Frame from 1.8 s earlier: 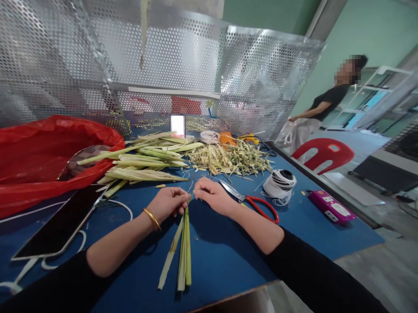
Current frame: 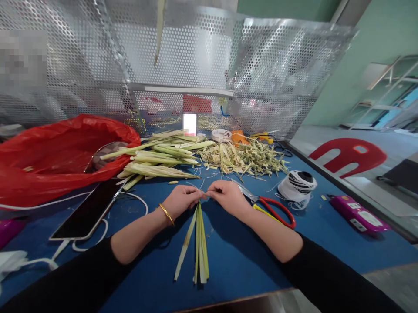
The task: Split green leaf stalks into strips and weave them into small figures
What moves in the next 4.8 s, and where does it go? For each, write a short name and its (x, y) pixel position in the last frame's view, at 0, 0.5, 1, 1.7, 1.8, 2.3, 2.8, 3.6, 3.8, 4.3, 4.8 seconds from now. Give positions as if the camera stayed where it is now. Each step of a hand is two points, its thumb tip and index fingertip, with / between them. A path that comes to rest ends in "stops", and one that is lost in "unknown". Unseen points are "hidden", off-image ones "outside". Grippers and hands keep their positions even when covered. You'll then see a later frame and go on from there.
bundle of green leaf strips: (199, 231) (199, 228) (197, 228) (191, 225) (192, 226) (195, 225) (194, 224) (195, 223) (193, 224) (194, 224) (201, 219)
left hand: (207, 192)/(205, 201) (205, 197)/(202, 196) (203, 199)/(204, 199) (199, 191)/(202, 194) (200, 192)/(201, 195) (200, 193)/(201, 196) (197, 190)/(201, 194) (202, 184)/(194, 191) (203, 185)/(193, 192) (200, 183)/(195, 192) (214, 199)/(212, 196)
right hand: (208, 193)/(208, 199) (206, 198)/(207, 202) (209, 201)/(198, 195) (207, 198)/(198, 193) (205, 197)/(198, 196) (204, 194)/(206, 197) (212, 179)/(210, 187) (208, 189)/(213, 196) (207, 191)/(213, 197) (206, 194)/(206, 195) (206, 186)/(209, 193)

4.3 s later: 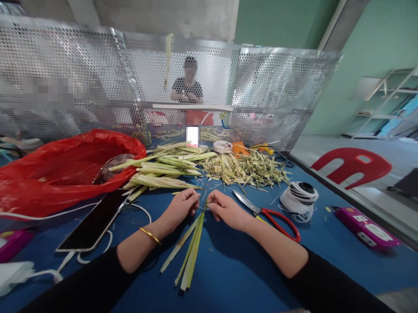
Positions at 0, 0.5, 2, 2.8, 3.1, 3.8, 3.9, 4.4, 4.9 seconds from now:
bundle of green leaf strips: (197, 237) (204, 231) (183, 177) (181, 177) (183, 180) (188, 186) (187, 186) (203, 163) (197, 203)
scissors with red and yellow handles: (260, 212) (260, 212) (260, 212) (211, 230) (209, 230) (209, 225) (211, 224) (240, 205) (239, 217)
left hand: (203, 194)/(198, 203) (217, 210)/(215, 208) (196, 178)/(193, 185) (189, 178)/(190, 184) (188, 181)/(192, 185) (192, 188)/(192, 196) (194, 187)/(191, 197) (212, 165)/(209, 172) (220, 170)/(219, 180)
right hand: (209, 205)/(209, 206) (209, 197)/(212, 205) (264, 227)/(258, 203) (233, 210)/(201, 226) (228, 207)/(197, 225) (223, 202)/(199, 217) (223, 205)/(201, 217) (241, 212)/(240, 200) (244, 218)/(243, 214)

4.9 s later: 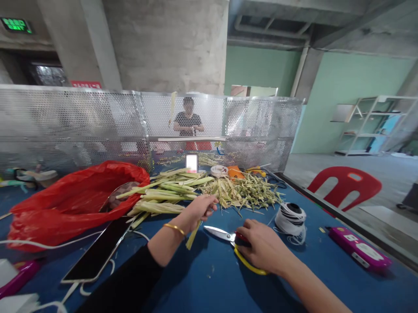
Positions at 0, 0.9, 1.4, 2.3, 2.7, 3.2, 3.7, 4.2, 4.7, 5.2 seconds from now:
bundle of green leaf strips: (197, 226) (201, 191) (198, 205) (202, 207) (194, 205) (194, 212) (207, 221) (210, 224) (212, 224) (198, 219)
left hand: (217, 194)/(217, 203) (199, 211)/(200, 212) (205, 216)/(205, 218) (204, 218)/(204, 216) (197, 212)/(197, 212) (197, 209)/(195, 212) (208, 219)/(210, 218) (213, 223)/(214, 225) (210, 218)/(216, 226) (206, 218)/(206, 222)
right hand: (242, 241)/(241, 237) (213, 210)/(214, 218) (209, 210)/(210, 222) (209, 212)/(213, 219) (208, 212)/(215, 226) (200, 231)/(203, 241) (210, 213)/(214, 217) (211, 210)/(211, 211) (211, 215)/(212, 217) (208, 223)/(211, 225)

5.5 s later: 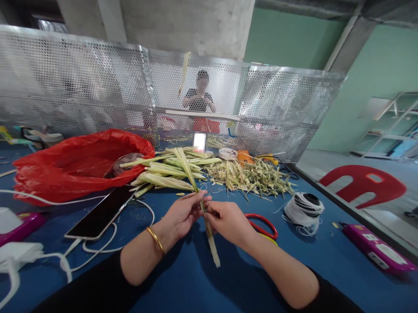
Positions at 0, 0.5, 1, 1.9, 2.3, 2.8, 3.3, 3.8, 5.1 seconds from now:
bundle of green leaf strips: (201, 200) (213, 213) (212, 212) (203, 194) (201, 198) (215, 214) (215, 212) (210, 203) (215, 219)
left hand: (205, 192)/(206, 193) (223, 213)/(222, 215) (223, 212)/(220, 214) (211, 197)/(212, 199) (205, 189)/(209, 192) (223, 208)/(226, 213) (221, 205)/(226, 211) (213, 197)/(219, 199) (229, 220)/(230, 225)
right hand: (207, 213)/(214, 223) (218, 193)/(220, 198) (219, 192)/(223, 200) (203, 216)/(199, 216) (210, 216)/(217, 229) (219, 190)/(220, 193) (223, 193)/(221, 188) (223, 187)/(225, 195) (211, 203)/(220, 210)

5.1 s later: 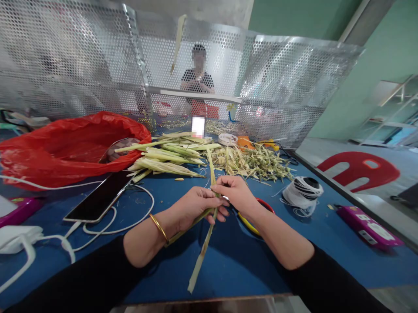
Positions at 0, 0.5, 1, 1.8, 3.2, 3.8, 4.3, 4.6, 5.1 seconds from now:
bundle of green leaf strips: (214, 202) (211, 197) (204, 186) (211, 202) (202, 189) (202, 185) (209, 181) stops
left hand: (229, 202)/(229, 208) (221, 190)/(223, 194) (208, 178)/(212, 177) (220, 196)/(221, 200) (207, 179)/(210, 178) (205, 181)/(208, 177) (209, 191)/(215, 173) (209, 187)/(209, 173) (213, 188)/(213, 175)
right hand: (210, 187)/(219, 194) (217, 175)/(214, 184) (217, 178)/(210, 182) (213, 185)/(214, 190) (204, 200)/(201, 203) (208, 194)/(202, 198) (222, 179)/(214, 185) (219, 180)/(214, 184) (218, 179)/(216, 188)

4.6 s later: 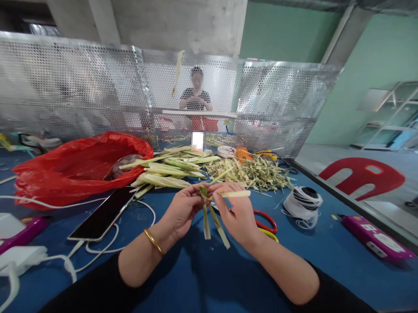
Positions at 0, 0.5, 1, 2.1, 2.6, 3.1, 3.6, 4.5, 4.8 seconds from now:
bundle of green leaf strips: (206, 197) (209, 195) (202, 195) (209, 209) (201, 198) (210, 197) (214, 197) (210, 199) (210, 209)
left hand: (209, 200)/(209, 187) (212, 201)/(213, 188) (209, 191)/(208, 188) (211, 211)/(223, 205) (206, 191)/(207, 186) (217, 197)/(216, 200) (220, 198)/(216, 196) (216, 198)/(215, 198) (218, 204)/(220, 203)
right hand: (218, 194)/(213, 198) (218, 192)/(217, 201) (213, 195)/(223, 216) (213, 196)/(217, 201) (208, 208)/(203, 209) (218, 195)/(222, 202) (222, 197)/(223, 202) (217, 194)/(218, 189) (216, 198)/(208, 195)

